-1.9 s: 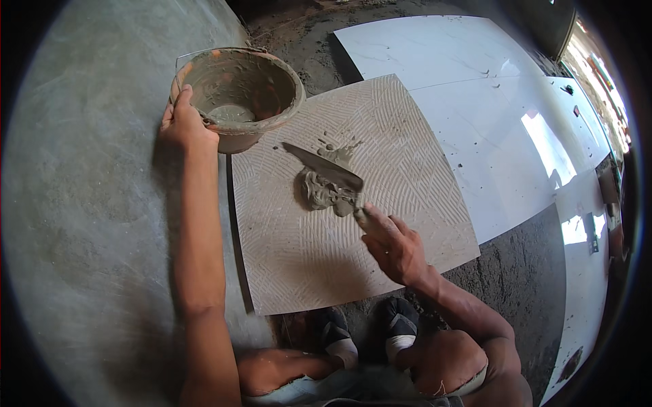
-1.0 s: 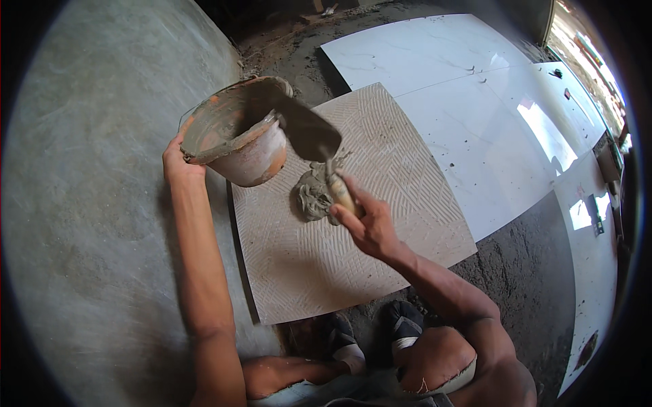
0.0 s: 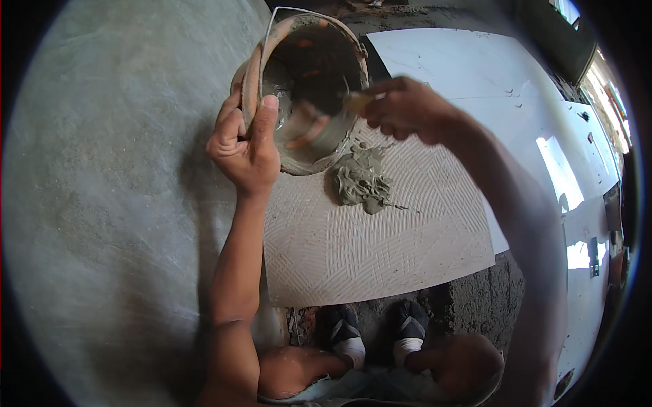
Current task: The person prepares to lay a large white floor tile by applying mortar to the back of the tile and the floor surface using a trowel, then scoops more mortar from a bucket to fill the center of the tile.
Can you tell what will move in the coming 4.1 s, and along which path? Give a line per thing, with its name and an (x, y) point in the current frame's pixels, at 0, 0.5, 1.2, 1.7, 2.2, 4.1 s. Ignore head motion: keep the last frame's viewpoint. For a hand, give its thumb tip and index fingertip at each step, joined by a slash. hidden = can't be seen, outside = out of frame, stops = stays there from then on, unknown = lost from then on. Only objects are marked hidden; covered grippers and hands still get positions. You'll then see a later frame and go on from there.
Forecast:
mortar-smeared orange bucket: (302, 94) (298, 89) (305, 110) (334, 96) (324, 80) (341, 115)
wooden-handled trowel: (331, 100) (290, 53) (295, 136) (333, 142) (363, 139) (346, 92)
left hand: (272, 95)/(256, 123) (233, 77)/(240, 64) (228, 96)/(232, 83) (267, 81)/(271, 75) (277, 60)/(276, 55) (289, 95)/(288, 96)
right hand: (361, 100)/(366, 110) (321, 100)/(331, 85) (360, 150)/(358, 134) (398, 188)/(399, 160) (432, 215)/(428, 172) (401, 149)/(381, 118)

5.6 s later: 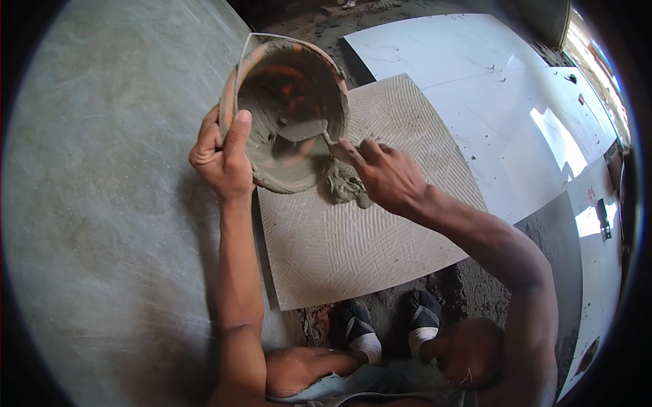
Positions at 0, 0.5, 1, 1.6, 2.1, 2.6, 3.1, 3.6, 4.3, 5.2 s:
mortar-smeared orange bucket: (285, 115) (300, 114) (289, 101) (294, 91) (312, 120) (315, 133) (242, 125) (225, 144) (103, 98) hidden
wooden-handled trowel: (312, 132) (308, 99) (301, 92) (307, 92) (329, 125) (315, 169) (325, 157) (347, 83) (310, 71) hidden
left hand: (242, 110)/(241, 116) (257, 114)/(254, 125) (259, 109)/(248, 141) (263, 111)/(254, 137) (271, 120)/(258, 142) (270, 127)/(253, 153) (221, 118)/(211, 140) (191, 124)/(185, 117) (103, 159)/(94, 182) unknown
right hand: (364, 158)/(344, 128) (354, 153)/(344, 115) (343, 141)/(329, 101) (352, 141)/(338, 103) (365, 128)/(364, 132) (363, 171)/(355, 181) (370, 195)/(367, 173) (373, 174)/(377, 134) (280, 126)/(299, 116) unknown

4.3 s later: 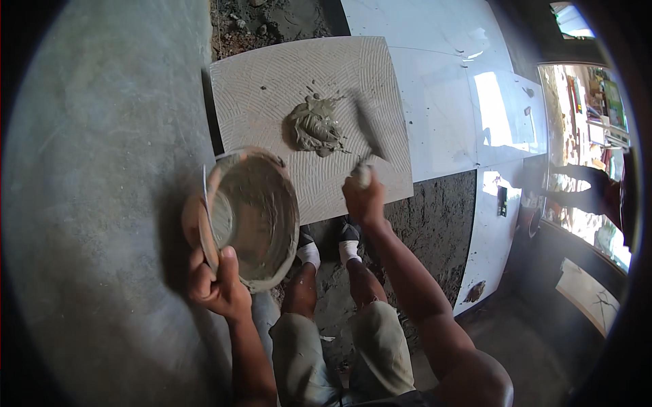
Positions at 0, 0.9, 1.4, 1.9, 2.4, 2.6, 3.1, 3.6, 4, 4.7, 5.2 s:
mortar-smeared orange bucket: (244, 219) outside (526, 402) outside outside (527, 381) (571, 319) (577, 309) (591, 301) hidden hidden
wooden-handled trowel: (369, 137) (498, 382) outside outside outside outside (525, 357) (540, 344) (550, 333) (565, 268) (557, 232)
left hand: (225, 247)/(222, 268) outside (537, 399)/(537, 398) outside (511, 406)/(511, 405) (538, 382)/(537, 378) (577, 330)/(576, 325) (582, 316)/(586, 313) (579, 309)/(578, 307) (543, 320)/(542, 321) (544, 249)/(541, 250)
right hand: (347, 183)/(356, 174) (499, 387)/(503, 372) outside outside outside outside (522, 364)/(524, 358) (537, 351)/(538, 346) (548, 341)/(548, 336) (563, 273)/(562, 269) (555, 235)/(554, 233)

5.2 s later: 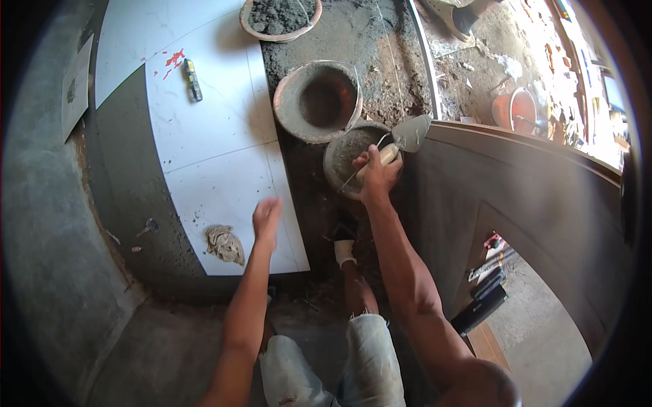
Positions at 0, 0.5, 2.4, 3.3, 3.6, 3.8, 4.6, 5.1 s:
wooden-handled trowel: (404, 138) (416, 120) outside (30, 289) (19, 242) (18, 215) (28, 156) (34, 141)
empty mortar-coated bucket: (318, 101) (326, 64) hidden hidden hidden hidden hidden hidden
bucket full of wet mortar: (354, 159) (374, 140) (128, 392) (41, 296) (27, 252) (24, 226) (31, 162) (34, 154)
left hand: (278, 198)/(274, 197) (331, 54)/(324, 49) (125, 386)/(126, 384) (58, 329)/(62, 329) (47, 307)/(46, 302) (35, 288)/(37, 285) (23, 203)/(25, 203) (36, 176)/(38, 176)
right hand: (371, 145)/(391, 146) (386, 138)/(409, 139) (118, 401)/(118, 398) (35, 297)/(36, 296) (23, 252)/(21, 246) (21, 227)/(19, 219) (27, 168)/(28, 159) (33, 152)/(33, 144)

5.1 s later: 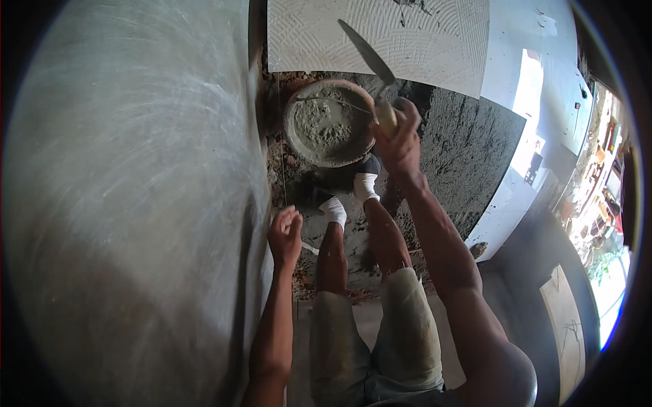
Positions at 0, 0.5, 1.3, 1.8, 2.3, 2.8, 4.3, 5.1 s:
wooden-handled trowel: (373, 66) (358, 156) (323, 143) (325, 149) (327, 144) (322, 152) (344, 162) (297, 146)
bucket full of wet mortar: (330, 123) (314, 143) (312, 155) (316, 153) (313, 152) (314, 154) (328, 145) (308, 148)
left hand: (299, 212)/(292, 204) (273, 125)/(270, 119) (278, 152)/(277, 155) (286, 162)/(290, 168) (288, 161)/(289, 160) (288, 165)/(290, 163) (297, 165)/(301, 165) (289, 164)/(291, 170)
right hand: (374, 125)/(403, 98) (365, 181)/(370, 165) (334, 173)/(339, 168) (339, 183)/(342, 178) (342, 151)/(346, 148) (336, 181)/(339, 178) (346, 196)/(354, 195) (306, 166)/(310, 162)

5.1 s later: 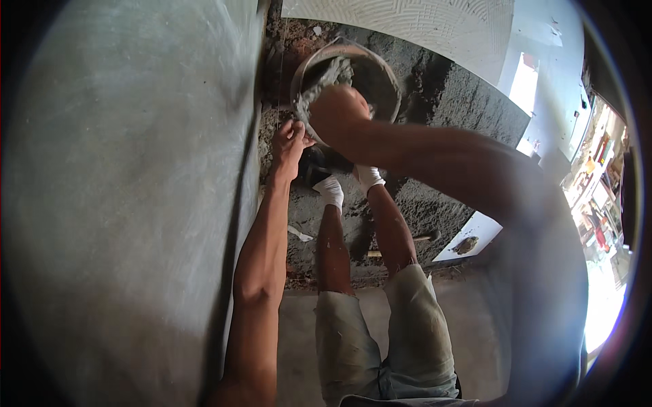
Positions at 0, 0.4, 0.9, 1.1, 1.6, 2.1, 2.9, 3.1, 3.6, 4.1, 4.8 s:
wooden-handled trowel: (326, 90) (365, 72) (385, 119) (382, 131) (357, 131) (366, 115) (372, 114) (368, 124) (371, 119) (380, 112) (366, 135)
bucket full of wet mortar: (346, 90) (347, 98) (358, 104) (361, 105) (361, 101) (364, 99) (362, 105) (351, 104) (362, 109) (355, 105) (354, 105)
left hand: (305, 119)/(307, 127) (309, 118)/(314, 122) (317, 118)/(320, 121) (318, 115)/(323, 121) (316, 113)/(323, 117) (322, 118)/(326, 123) (319, 122)/(323, 123) (309, 124)/(311, 123) (321, 128)/(325, 128) (315, 124)/(317, 123) (314, 123)/(320, 127)
right hand: (336, 117)/(341, 113) (388, 100)/(393, 85) (396, 133)/(398, 140) (387, 142)/(390, 151) (357, 132)/(356, 141) (381, 109)/(383, 116) (392, 105)/(393, 108) (368, 140)/(364, 144) (378, 151)/(383, 139) (395, 127)/(400, 123) (372, 146)/(373, 147)

